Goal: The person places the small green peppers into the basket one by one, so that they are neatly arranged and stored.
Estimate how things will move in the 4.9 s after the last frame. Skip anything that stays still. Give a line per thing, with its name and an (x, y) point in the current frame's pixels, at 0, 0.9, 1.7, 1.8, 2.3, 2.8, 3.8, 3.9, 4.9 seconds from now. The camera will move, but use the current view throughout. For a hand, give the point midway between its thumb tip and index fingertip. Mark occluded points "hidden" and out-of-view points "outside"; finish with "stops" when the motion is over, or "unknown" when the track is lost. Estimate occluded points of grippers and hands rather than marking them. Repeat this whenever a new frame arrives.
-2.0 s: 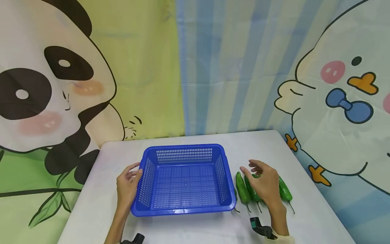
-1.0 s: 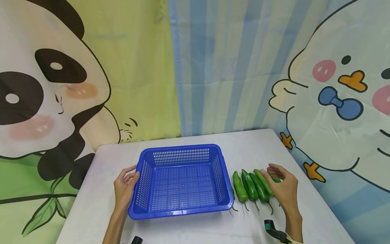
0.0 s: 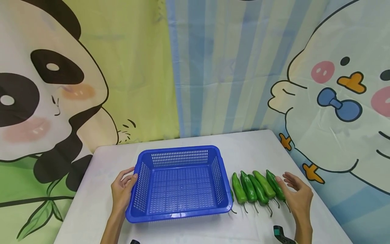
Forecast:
right hand: (280, 175) (280, 181) (277, 183) (277, 184) (278, 184) (278, 185) (281, 183) stops

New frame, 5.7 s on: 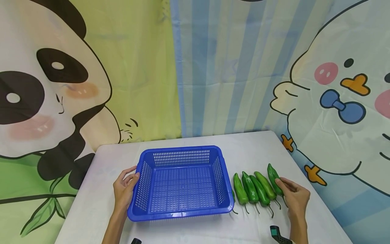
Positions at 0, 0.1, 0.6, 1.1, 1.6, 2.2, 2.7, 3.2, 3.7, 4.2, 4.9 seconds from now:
dark green pepper: (274, 179) (273, 178) (270, 177) (268, 175) (261, 173) (258, 172) (254, 172) (248, 171) (242, 170) (238, 169) (235, 169)
right hand: (280, 179) (279, 178) (275, 177) (273, 175) (266, 174) (262, 173) (258, 172) (253, 171) (247, 169) (243, 169) (239, 169)

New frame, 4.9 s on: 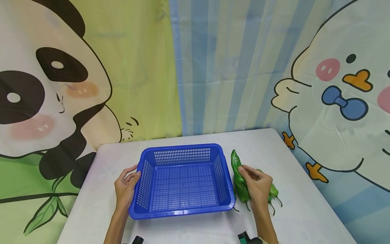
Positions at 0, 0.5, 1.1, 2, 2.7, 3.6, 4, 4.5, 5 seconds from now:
dark green pepper: (236, 167) (234, 166) (230, 166) (218, 166) (209, 168) (201, 170) (198, 171) (193, 172) (189, 173)
right hand: (240, 167) (238, 167) (233, 166) (221, 166) (211, 168) (203, 169) (199, 170) (195, 172) (190, 173)

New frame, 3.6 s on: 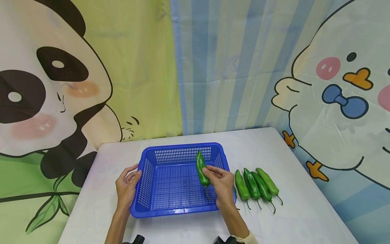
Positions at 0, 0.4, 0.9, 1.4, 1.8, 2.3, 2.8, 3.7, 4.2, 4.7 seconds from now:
dark green pepper: (202, 169) (199, 170) (194, 171) (190, 172) (185, 173) (175, 173) (170, 175) (157, 179) (155, 180) (154, 181)
right hand: (204, 168) (200, 169) (196, 170) (191, 172) (186, 172) (175, 173) (169, 176) (157, 179) (155, 181) (154, 181)

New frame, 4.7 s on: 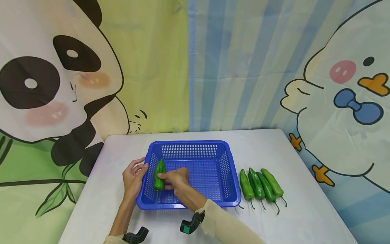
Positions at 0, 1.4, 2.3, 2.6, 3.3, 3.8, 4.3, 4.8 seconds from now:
right hand: (160, 176) (165, 172) (163, 175) (166, 174) (176, 166) (175, 168) (178, 166) (185, 163)

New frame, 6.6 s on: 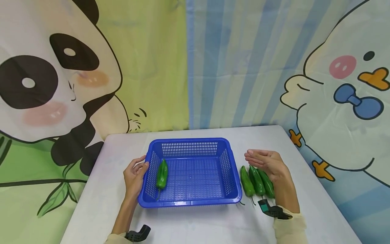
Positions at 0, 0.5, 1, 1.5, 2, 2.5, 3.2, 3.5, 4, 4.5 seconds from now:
right hand: (247, 153) (259, 156) (266, 160) (272, 163) (277, 167) (279, 173) (278, 178) stops

